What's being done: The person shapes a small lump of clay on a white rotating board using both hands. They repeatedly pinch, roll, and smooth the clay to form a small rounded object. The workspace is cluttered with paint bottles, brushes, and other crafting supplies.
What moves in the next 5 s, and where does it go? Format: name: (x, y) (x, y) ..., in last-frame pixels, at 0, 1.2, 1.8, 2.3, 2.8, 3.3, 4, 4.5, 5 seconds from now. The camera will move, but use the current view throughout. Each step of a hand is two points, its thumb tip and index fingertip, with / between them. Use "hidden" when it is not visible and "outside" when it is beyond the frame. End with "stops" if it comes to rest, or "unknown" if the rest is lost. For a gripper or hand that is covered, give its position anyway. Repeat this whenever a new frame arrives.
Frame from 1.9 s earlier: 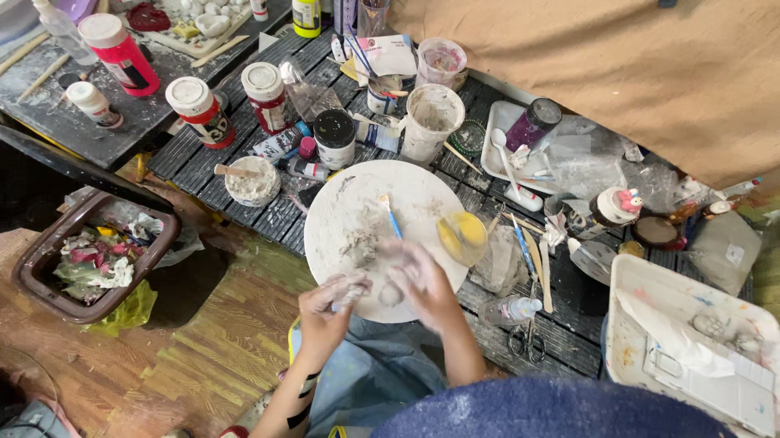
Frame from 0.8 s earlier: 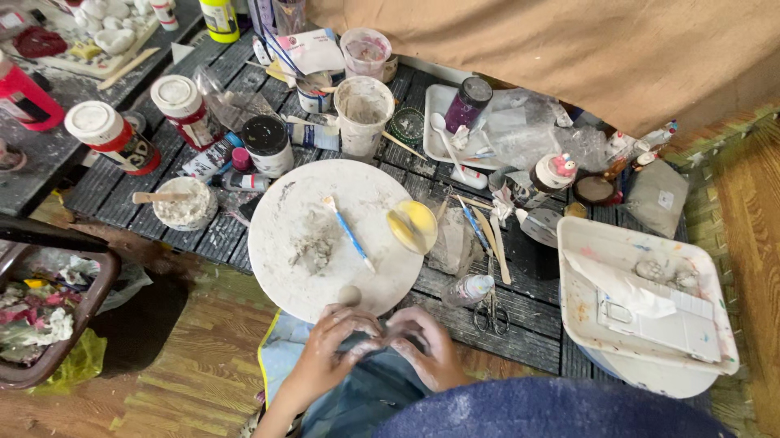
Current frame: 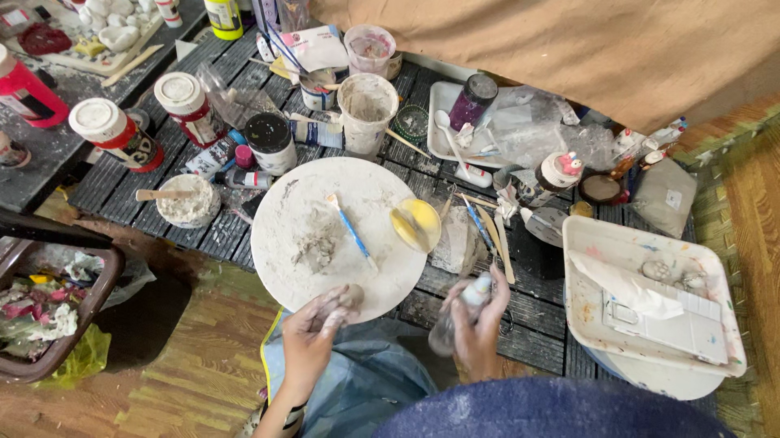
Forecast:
clear spray bottle: (461, 314) (477, 306) (493, 298) (481, 297) stops
left hand: (341, 313)/(343, 291) (191, 189)/(188, 189) (194, 196)/(195, 189) (334, 292)/(341, 279) (319, 274)/(318, 262) (312, 257)/(308, 248) (315, 258)/(310, 248) (313, 258)/(308, 243) (317, 265)/(318, 244)
right hand: (456, 301)/(491, 267) (465, 294)/(503, 272) (484, 280)/(523, 271) (470, 295)/(501, 290) (333, 271)/(335, 257) (325, 254)/(316, 240) (327, 248)/(320, 240) (327, 252)/(317, 236) (327, 243)/(324, 233)

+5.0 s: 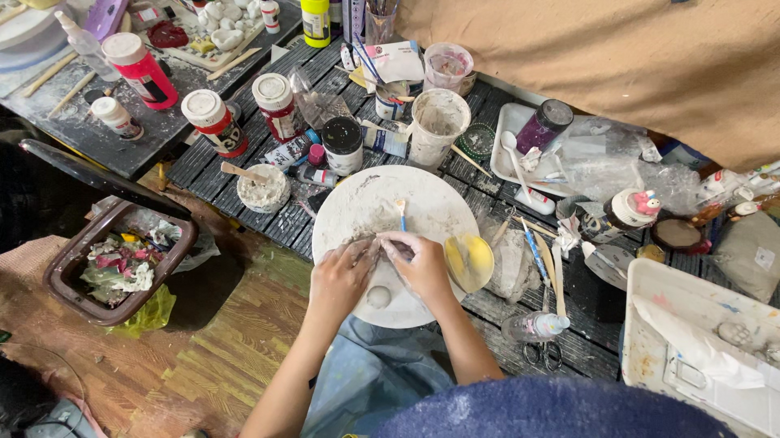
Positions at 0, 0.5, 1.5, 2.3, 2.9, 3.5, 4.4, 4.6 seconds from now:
left hand: (371, 265)/(376, 245) (358, 256)/(350, 236) (354, 256)/(354, 238) (361, 256)/(361, 241) (371, 251)/(366, 244) (374, 258)/(376, 243) (376, 255)/(377, 232) (383, 257)/(375, 240)
right hand: (385, 245)/(383, 236) (407, 233)/(398, 214) (405, 237)/(397, 218) (390, 249)/(392, 232) (392, 258)/(384, 236) (398, 251)/(391, 236) (400, 252)/(404, 239) (399, 255)/(405, 238)

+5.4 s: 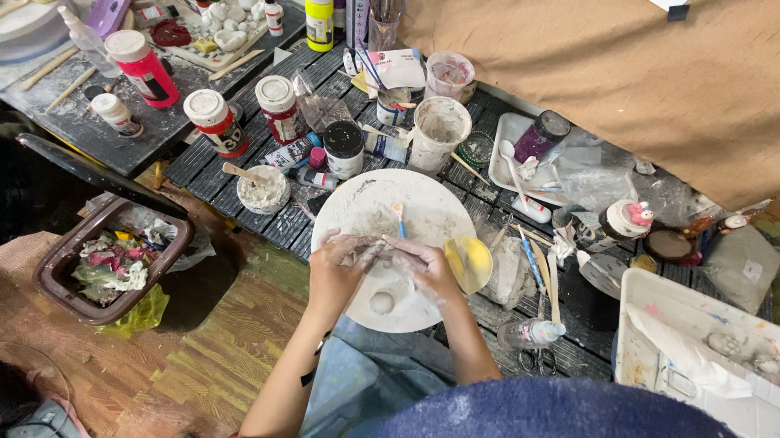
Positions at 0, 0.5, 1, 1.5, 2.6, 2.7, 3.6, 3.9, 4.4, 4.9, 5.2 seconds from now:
left hand: (371, 252)/(368, 241) (384, 278)/(385, 258) (377, 256)/(379, 252) (385, 259)/(379, 248) (379, 264)/(373, 243) (376, 266)/(377, 245) (389, 264)/(387, 247) (396, 267)/(389, 248) (383, 258)/(382, 239) (372, 253)/(371, 231) (373, 262)/(364, 224)

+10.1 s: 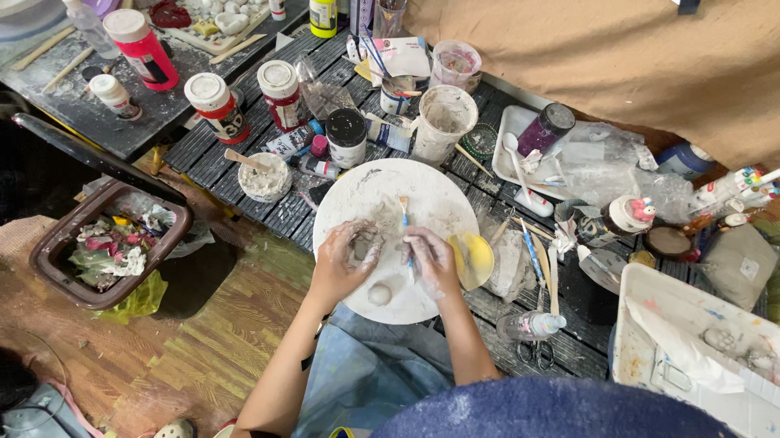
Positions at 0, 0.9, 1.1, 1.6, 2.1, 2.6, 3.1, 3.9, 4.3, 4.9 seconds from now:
rough lump of grey clay: (362, 246) (362, 247) (360, 246) (359, 247) (361, 247) (362, 246) (375, 258) (371, 250) stops
left hand: (374, 251)/(369, 226) (373, 255)/(368, 228) (371, 254)/(367, 229) (371, 253)/(367, 230) (372, 253)/(367, 229) (373, 254)/(369, 228) (387, 272)/(387, 241) (378, 263)/(373, 234) (379, 263)/(380, 246) (378, 259)/(372, 233)
right hand: (410, 240)/(401, 231) (407, 244)/(405, 227) (416, 238)/(411, 225) (432, 233)/(412, 246) (409, 242)/(400, 234) (409, 238)/(401, 231) (399, 259)/(399, 245) (389, 257)/(389, 244) (397, 253)/(395, 237) (396, 249)/(395, 240)

